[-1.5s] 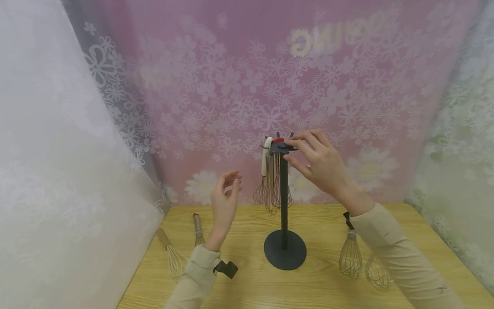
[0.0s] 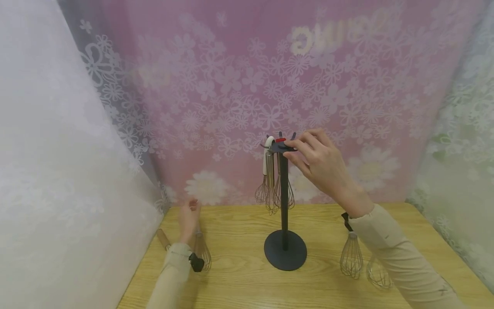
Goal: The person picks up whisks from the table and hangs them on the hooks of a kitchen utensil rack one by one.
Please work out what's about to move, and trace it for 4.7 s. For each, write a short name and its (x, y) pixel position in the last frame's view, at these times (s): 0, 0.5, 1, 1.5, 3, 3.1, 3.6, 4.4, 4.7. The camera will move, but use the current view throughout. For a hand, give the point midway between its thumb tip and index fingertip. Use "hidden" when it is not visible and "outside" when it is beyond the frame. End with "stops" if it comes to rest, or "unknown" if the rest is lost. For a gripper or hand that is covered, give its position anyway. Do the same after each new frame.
steel whisk with red cap: (200, 242) (200, 242) (202, 237) (201, 238) (208, 233) (209, 233) (214, 228) (216, 224) (217, 221)
left hand: (204, 201) (200, 212) (201, 223) (203, 228) (213, 213) (214, 212) (219, 208) (225, 203) (227, 200)

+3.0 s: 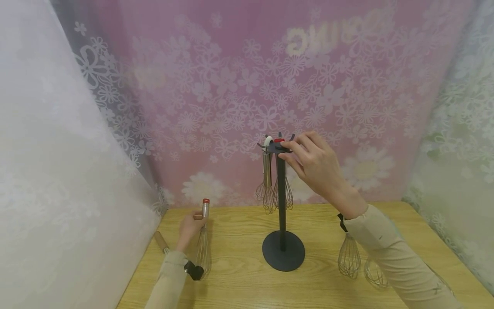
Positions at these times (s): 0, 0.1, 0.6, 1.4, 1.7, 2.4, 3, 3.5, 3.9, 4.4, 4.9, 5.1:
steel whisk with red cap: (205, 234) (206, 234) (211, 229) (214, 224) (216, 221) (221, 212) (226, 209) (230, 206) (232, 204) (236, 200) (240, 195) (241, 194)
left hand: (211, 215) (212, 213) (217, 210) (222, 204) (224, 201) (229, 195) (235, 191) (239, 187) (242, 185) (244, 181) (249, 175) (250, 174)

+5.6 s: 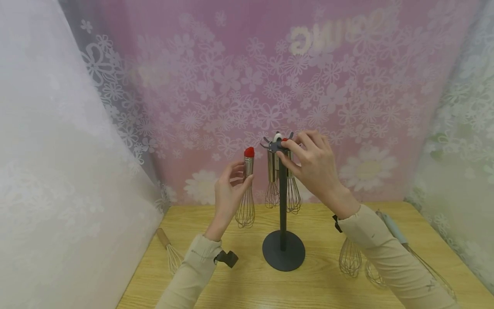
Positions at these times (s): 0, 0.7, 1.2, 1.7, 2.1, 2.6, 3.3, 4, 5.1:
steel whisk with red cap: (247, 187) (249, 181) (248, 176) (250, 176) (257, 181) (264, 184) (269, 182) stops
left hand: (255, 169) (258, 164) (257, 160) (262, 163) (267, 165) (272, 167) (273, 167) (273, 168) (239, 173)

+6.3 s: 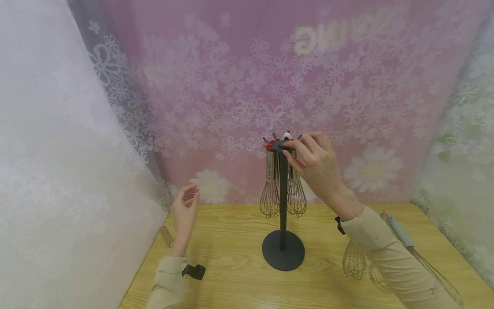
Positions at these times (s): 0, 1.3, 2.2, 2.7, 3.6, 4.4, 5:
wooden-handled whisk: (169, 243) (169, 243) (175, 245) (174, 243) (175, 241) (178, 235) (182, 228)
left hand: (203, 189) (175, 216) (172, 232) (172, 236) (172, 228) (177, 218) (181, 213)

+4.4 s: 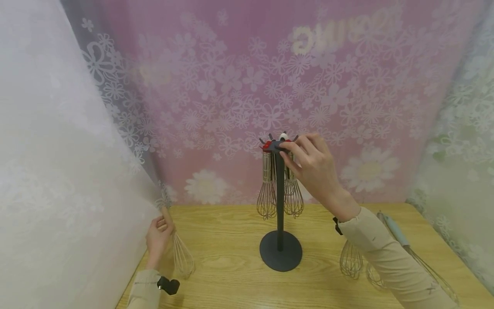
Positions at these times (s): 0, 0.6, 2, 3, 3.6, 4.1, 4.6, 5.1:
wooden-handled whisk: (175, 238) (179, 231) (203, 219) (221, 209) (230, 203) (235, 198) (240, 193) (245, 186)
left hand: (174, 219) (177, 214) (204, 203) (226, 191) (236, 184) (242, 179) (247, 174) (253, 167)

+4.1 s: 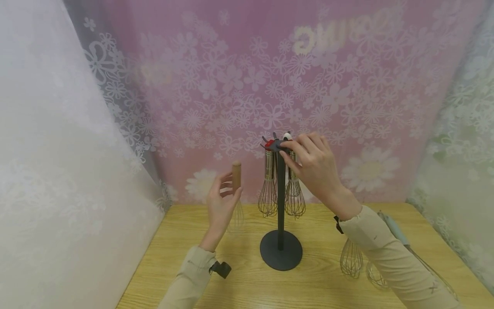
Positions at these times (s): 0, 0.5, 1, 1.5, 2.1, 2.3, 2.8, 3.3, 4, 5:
wooden-handled whisk: (236, 197) (241, 192) (247, 186) (250, 180) (254, 176) (256, 177) (259, 178) stops
left hand: (243, 178) (249, 174) (255, 167) (258, 162) (264, 160) (265, 161) (269, 160) (267, 157) (264, 139) (290, 149)
right hand: (287, 148) (287, 148) (287, 149) (288, 148) (288, 148) (288, 148) (288, 148) (288, 149) (290, 151) (311, 146)

